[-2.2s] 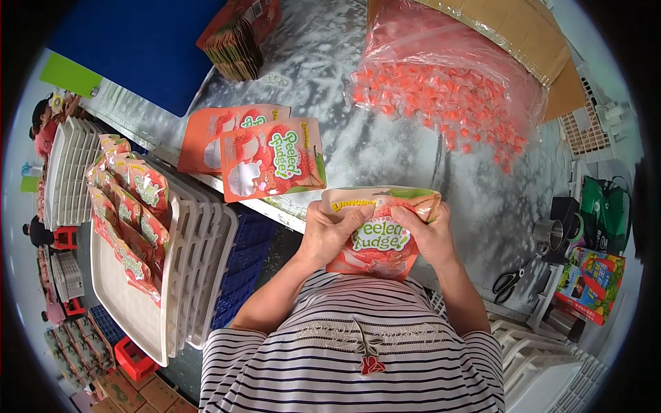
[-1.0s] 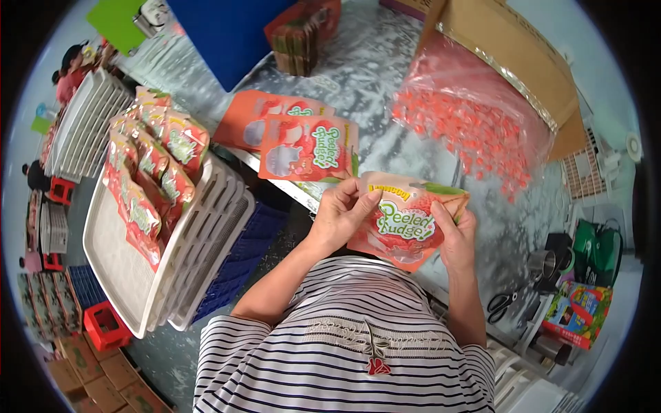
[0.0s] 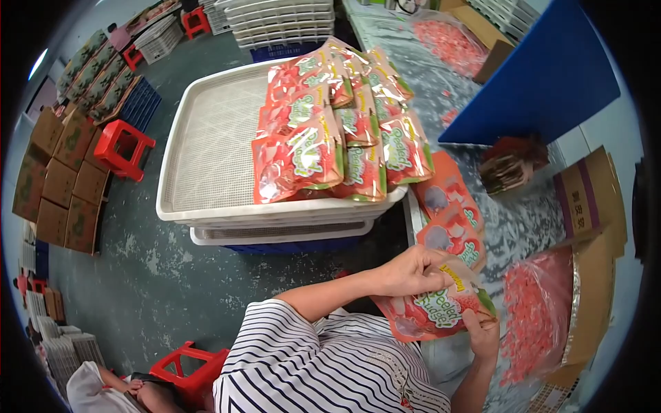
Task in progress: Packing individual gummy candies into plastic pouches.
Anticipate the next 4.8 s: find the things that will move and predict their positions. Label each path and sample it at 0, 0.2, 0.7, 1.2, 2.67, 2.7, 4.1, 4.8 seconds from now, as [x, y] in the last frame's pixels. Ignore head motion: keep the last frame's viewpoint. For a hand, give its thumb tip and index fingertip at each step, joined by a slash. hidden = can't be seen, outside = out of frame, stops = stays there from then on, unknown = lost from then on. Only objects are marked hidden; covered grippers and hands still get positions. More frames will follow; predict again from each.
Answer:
red Peeled Fudge pouch: [434, 305] [402, 246] [304, 169] stops
red Peeled Fudge pouch: [454, 235] [454, 235] [454, 235] [454, 235] [442, 248] [444, 248] [436, 318] [452, 320]
left hand: [446, 281]/[454, 278] [387, 208]/[385, 177] [292, 138]/[283, 122] [285, 141]/[273, 123] [442, 294]/[449, 277] [443, 297]/[452, 280] [432, 347]/[438, 343] [455, 337]/[462, 335]
right hand: [466, 309]/[461, 297] [437, 254]/[429, 239] [326, 157]/[319, 156] [402, 280]/[394, 277] [463, 283]/[456, 290] [465, 285]/[458, 291] [450, 348]/[449, 344] [511, 320]/[525, 314]

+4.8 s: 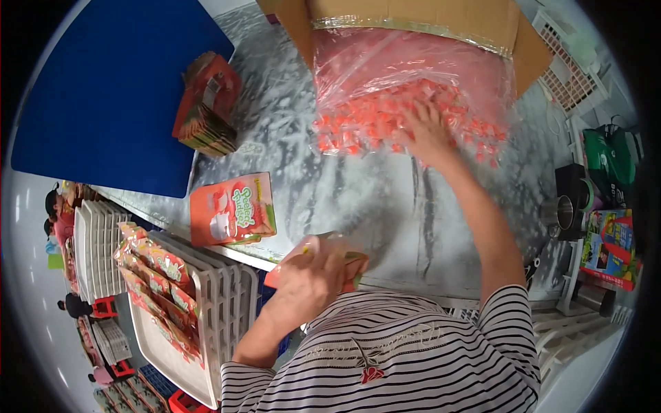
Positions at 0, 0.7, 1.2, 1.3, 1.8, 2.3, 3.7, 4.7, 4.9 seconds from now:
red Peeled Fudge pouch: [322, 263] [332, 269] [326, 272] [328, 272] [326, 271] [326, 271] [338, 250] [338, 259] [339, 261]
handful of wrapped red gummies: hidden [409, 221] [409, 221] [409, 221] [407, 221] [405, 239] [371, 237] hidden hidden
handful of wrapped red gummies: hidden hidden hidden hidden [463, 191] [463, 191] [463, 191] [447, 198] [431, 216]
left hand: [336, 273]/[334, 268] [346, 279]/[346, 265] [336, 277]/[332, 264] [336, 277]/[334, 265] [338, 280]/[335, 267] [341, 281]/[337, 269] [372, 271]/[375, 258] [337, 262]/[332, 259] [339, 264]/[333, 259]
right hand: [399, 132]/[401, 106] [437, 212]/[438, 190] [477, 191]/[468, 178] [448, 196]/[440, 182] [407, 229]/[406, 205] [401, 256]/[408, 222] [377, 243]/[370, 226] [442, 200]/[450, 181] [446, 176]/[443, 159]

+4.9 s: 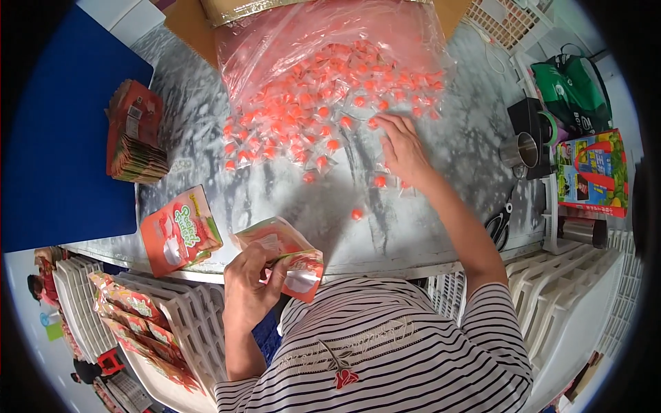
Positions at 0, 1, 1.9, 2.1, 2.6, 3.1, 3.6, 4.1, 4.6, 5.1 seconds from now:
handful of wrapped red gummies: [380, 186] [346, 222] [299, 224] [299, 220] hidden hidden hidden hidden hidden hidden
handful of wrapped red gummies: hidden hidden hidden hidden hidden [308, 160] [318, 153] [332, 180] [330, 182] [352, 199]
left hand: [286, 261]/[278, 257] [290, 265]/[282, 259] [314, 258]/[313, 246] [314, 256]/[312, 244] [315, 258]/[311, 248] [311, 270]/[300, 269] [297, 266]/[286, 265] stops
right hand: [386, 140]/[379, 124] [337, 235]/[328, 214] [300, 226]/[287, 212] [306, 227]/[293, 213] [317, 239]/[301, 229] [308, 281]/[310, 259] [315, 187]/[303, 167] [348, 152]/[334, 143] [335, 186]/[330, 153] [346, 206]/[340, 193]

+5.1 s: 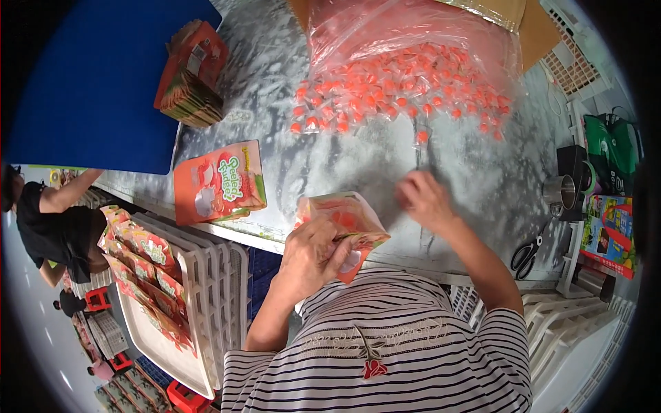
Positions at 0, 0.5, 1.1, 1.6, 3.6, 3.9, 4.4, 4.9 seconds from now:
red Peeled Fudge pouch: [341, 232] [328, 229] [326, 227] [332, 227] [365, 197] [359, 193] [365, 213] [364, 225]
handful of wrapped red gummies: [408, 193] [348, 197] [351, 192] hidden hidden hidden hidden hidden
left hand: [350, 241]/[340, 238] [354, 239]/[349, 227] [359, 236]/[356, 226] [360, 235]/[355, 227] [349, 174]/[363, 165] [319, 162]/[339, 178] [329, 188]/[338, 185] [347, 205]/[351, 188]
right hand: [398, 198]/[396, 184] [341, 198]/[339, 177] [344, 185]/[355, 175] [338, 166]/[341, 158] [384, 200]/[388, 186] [386, 138]/[389, 127] [403, 169]/[398, 174] [386, 191]/[374, 187]

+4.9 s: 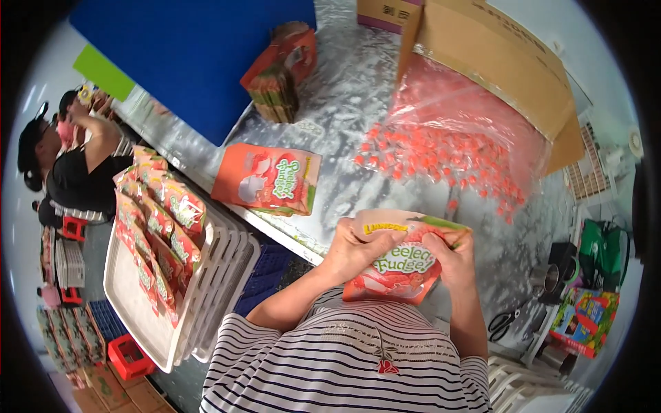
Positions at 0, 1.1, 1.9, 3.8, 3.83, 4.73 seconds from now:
red Peeled Fudge pouch: [399, 256] [191, 180] [180, 243] [168, 267] stops
left hand: [397, 236]/[401, 224] [188, 201]/[145, 185] [177, 221]/[157, 204] [310, 226]/[301, 212] [313, 225]/[305, 213] [302, 207]/[308, 212]
right hand: [424, 235]/[416, 229] [277, 255]/[261, 236] [363, 231]/[360, 229] [395, 244]/[398, 243] [395, 244]/[398, 242] [385, 233]/[397, 223]

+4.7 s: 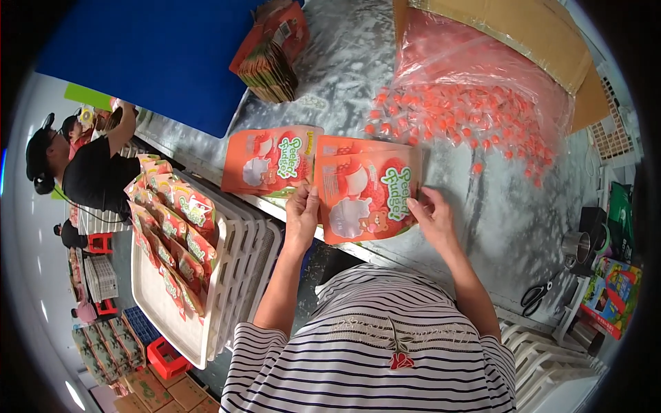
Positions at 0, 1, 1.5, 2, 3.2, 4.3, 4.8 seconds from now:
red Peeled Fudge pouch: [369, 196] [370, 233] [383, 236] [386, 219] [373, 237] [387, 237] [367, 226]
small bunch of empty red pouches: [366, 182] [310, 168] stops
left hand: [313, 187]/[321, 192] [356, 192]/[348, 179] [389, 197]/[383, 192] [396, 194]/[394, 178] [406, 264]/[401, 251] [420, 281]/[423, 270] [395, 252]/[401, 243]
right hand: [407, 205]/[419, 192] [412, 238]/[399, 216] [424, 234]/[431, 201] [440, 217]/[438, 224] [425, 250]/[422, 249] [423, 248]/[427, 239] [433, 171]/[435, 153]

